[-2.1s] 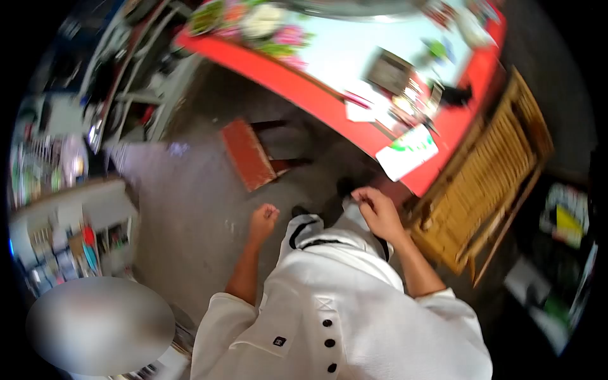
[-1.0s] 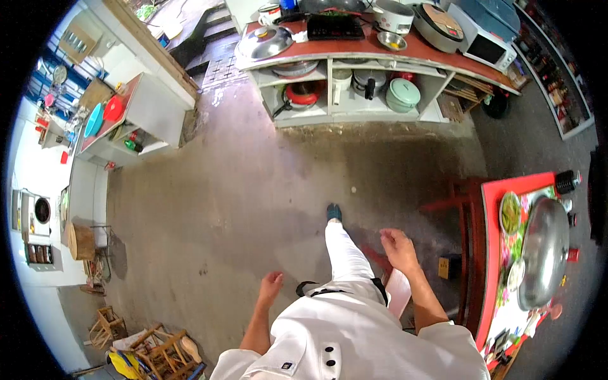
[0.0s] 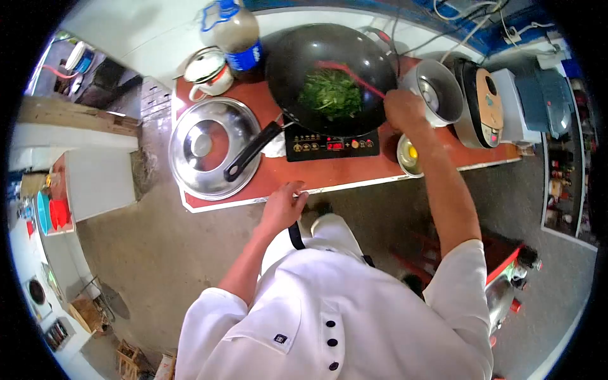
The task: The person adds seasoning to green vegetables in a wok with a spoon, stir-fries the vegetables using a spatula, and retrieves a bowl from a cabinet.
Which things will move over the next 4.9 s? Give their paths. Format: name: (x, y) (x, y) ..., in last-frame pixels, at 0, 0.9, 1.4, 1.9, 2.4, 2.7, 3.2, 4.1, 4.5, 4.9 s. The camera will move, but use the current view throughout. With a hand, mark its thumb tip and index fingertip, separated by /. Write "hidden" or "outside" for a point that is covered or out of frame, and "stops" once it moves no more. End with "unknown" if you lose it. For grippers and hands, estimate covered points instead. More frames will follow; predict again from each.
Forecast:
pink spatula: (353, 77) (402, 75) (363, 76) (349, 72) (331, 96) (334, 56) (389, 94) (321, 92) stops
clear square seasoning container: hidden hidden hidden hidden hidden hidden hidden (316, 129) (335, 125) (338, 131)
leafy green vegetables: (331, 93) (331, 93) (320, 90) (307, 77) (303, 71) (308, 64) (328, 76) stops
left hand: (306, 193)/(304, 185) (363, 172)/(364, 145) (311, 201)/(303, 191) (277, 207)/(273, 199) (102, 6)/outside unknown
right hand: (392, 103)/(393, 101) (432, 90)/(422, 82) (389, 77)/(381, 74) (383, 77)/(377, 74) (367, 96)/(359, 95) (369, 67)/(363, 66) (414, 90)/(412, 89) (355, 142)/(352, 129) (361, 156)/(359, 142) (363, 153)/(358, 143)

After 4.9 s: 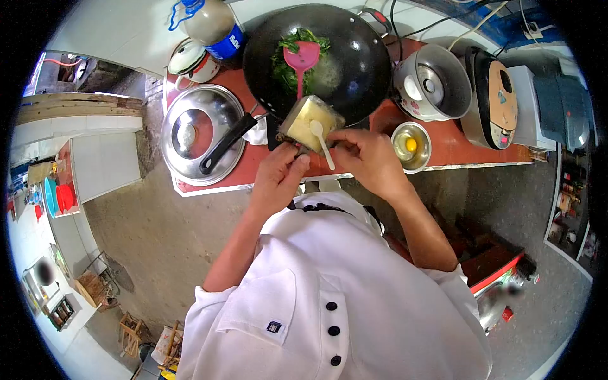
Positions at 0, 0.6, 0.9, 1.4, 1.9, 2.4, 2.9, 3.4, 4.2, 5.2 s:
clear square seasoning container: (311, 123) (324, 122) (321, 123) (321, 125) (317, 115) (284, 106) (319, 117) (321, 121) (295, 128) hidden
small white spoon: (322, 142) (343, 119) (336, 129) (335, 124) (333, 112) (339, 61) (339, 90) (333, 110) (316, 102) hidden
left hand: (306, 158)/(302, 163) (315, 152)/(311, 157) (312, 152)/(313, 151) (316, 151)/(315, 153) (310, 142)/(309, 145) (278, 134)/(279, 147) (306, 148)/(307, 146) (311, 149)/(305, 156) (286, 156)/(287, 168) unknown
right hand: (339, 150)/(336, 137) (362, 132)/(360, 123) (341, 131)/(338, 122) (343, 123)/(342, 119) (345, 111)/(342, 114) (362, 63)/(362, 63) (359, 104)/(358, 98) (349, 113)/(347, 110) (346, 110)/(342, 108) (346, 155)/(343, 150)

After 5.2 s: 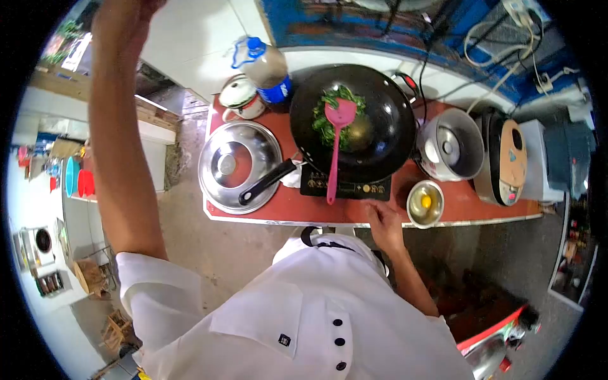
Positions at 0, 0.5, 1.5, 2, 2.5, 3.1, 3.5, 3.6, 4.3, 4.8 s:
pink spatula: (337, 136) (337, 136) (337, 136) (337, 136) (337, 136) (336, 138) (384, 140) (390, 145) (352, 111) (364, 105)
leafy green vegetables: (335, 116) (335, 116) (335, 116) (335, 116) (335, 116) (335, 116) (337, 120) (339, 120) (342, 128) (337, 123)
right hand: (368, 208)/(366, 203) (374, 223)/(377, 217) (358, 216)/(361, 214) (361, 226)/(364, 220) (348, 214)/(354, 206) (335, 168)/(342, 154) (413, 147)/(408, 138) (417, 151)/(412, 142) (404, 113)/(390, 104) (398, 107)/(394, 99)

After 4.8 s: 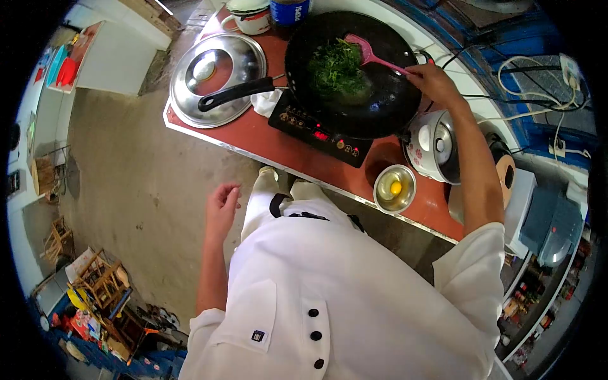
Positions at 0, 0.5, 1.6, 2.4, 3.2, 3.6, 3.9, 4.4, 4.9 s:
pink spatula: (375, 59) (396, 116) (377, 90) (414, 85) (370, 79) (362, 68) (420, 79) (369, 71) (375, 66)
leafy green vegetables: (337, 69) (338, 80) (340, 59) (358, 92) (336, 70) (358, 84) stops
left hand: (237, 189)/(239, 186) (230, 174)/(228, 166) (214, 107)/(215, 89) (220, 106)/(218, 87) stops
right hand: (411, 76)/(410, 68) (441, 125)/(439, 121) (405, 103)/(407, 104) (454, 107)/(455, 103) (402, 91)/(403, 88) (400, 94)/(393, 83) (447, 104)/(443, 92) (401, 105)/(393, 90) (404, 98)/(397, 83)

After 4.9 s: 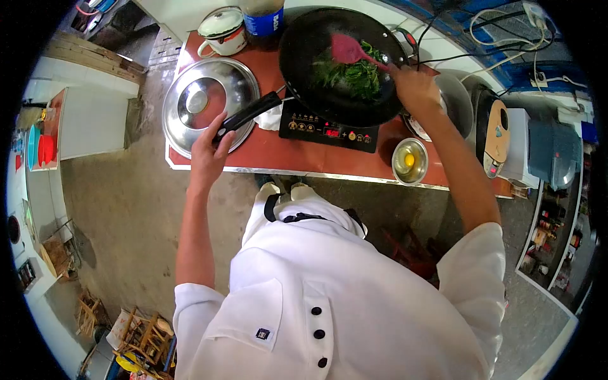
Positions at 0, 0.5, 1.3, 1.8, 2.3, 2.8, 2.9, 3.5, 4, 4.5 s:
pink spatula: (362, 55) (384, 79) (373, 62) (404, 59) (382, 28) (362, 41) (347, 69) (362, 66) (377, 100) (405, 86)
leafy green vegetables: (351, 71) (346, 64) (324, 59) (332, 58) (321, 59) (340, 82) (344, 87) (343, 81) (338, 73) (333, 62)
left hand: (232, 133)/(225, 116) (232, 134)/(225, 115) (231, 134)/(225, 116) (231, 134)/(224, 115) (232, 133)/(224, 113) (231, 133)/(224, 114) (231, 133)/(224, 113) (231, 133)/(224, 115) (226, 145)/(204, 125) (238, 253)/(238, 255)
right hand: (401, 79)/(390, 67) (418, 86)/(417, 83) (414, 82)/(403, 72) (442, 72)/(438, 68) (421, 39)/(412, 32) (420, 62)/(404, 47) (406, 73)/(391, 61) (403, 81)/(404, 80) (418, 105)/(415, 101) (436, 86)/(432, 80)

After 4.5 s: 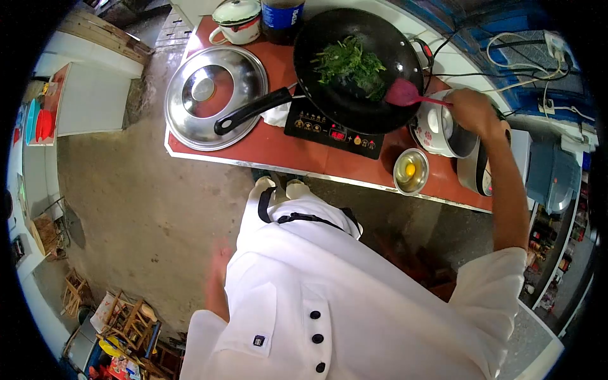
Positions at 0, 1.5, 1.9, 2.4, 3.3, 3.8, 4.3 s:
pink spatula: (418, 98) (363, 86) (356, 83) (395, 36) (390, 69) (385, 81) (362, 81)
leafy green vegetables: (349, 65) (353, 62) (354, 59) (358, 61) (351, 84) (338, 73) (339, 57)
left hand: (230, 247)/(230, 249) (226, 226)/(227, 225) (226, 228)/(227, 229) (227, 231)/(230, 235) (226, 189)/(228, 183) (244, 202)/(245, 197) (237, 213)/(238, 209)
right hand: (449, 102)/(445, 96) (420, 114)/(405, 96) (410, 116)/(397, 96) (431, 75)/(422, 58) (433, 80)/(435, 77) (427, 90)/(423, 87) (404, 99)/(394, 90)

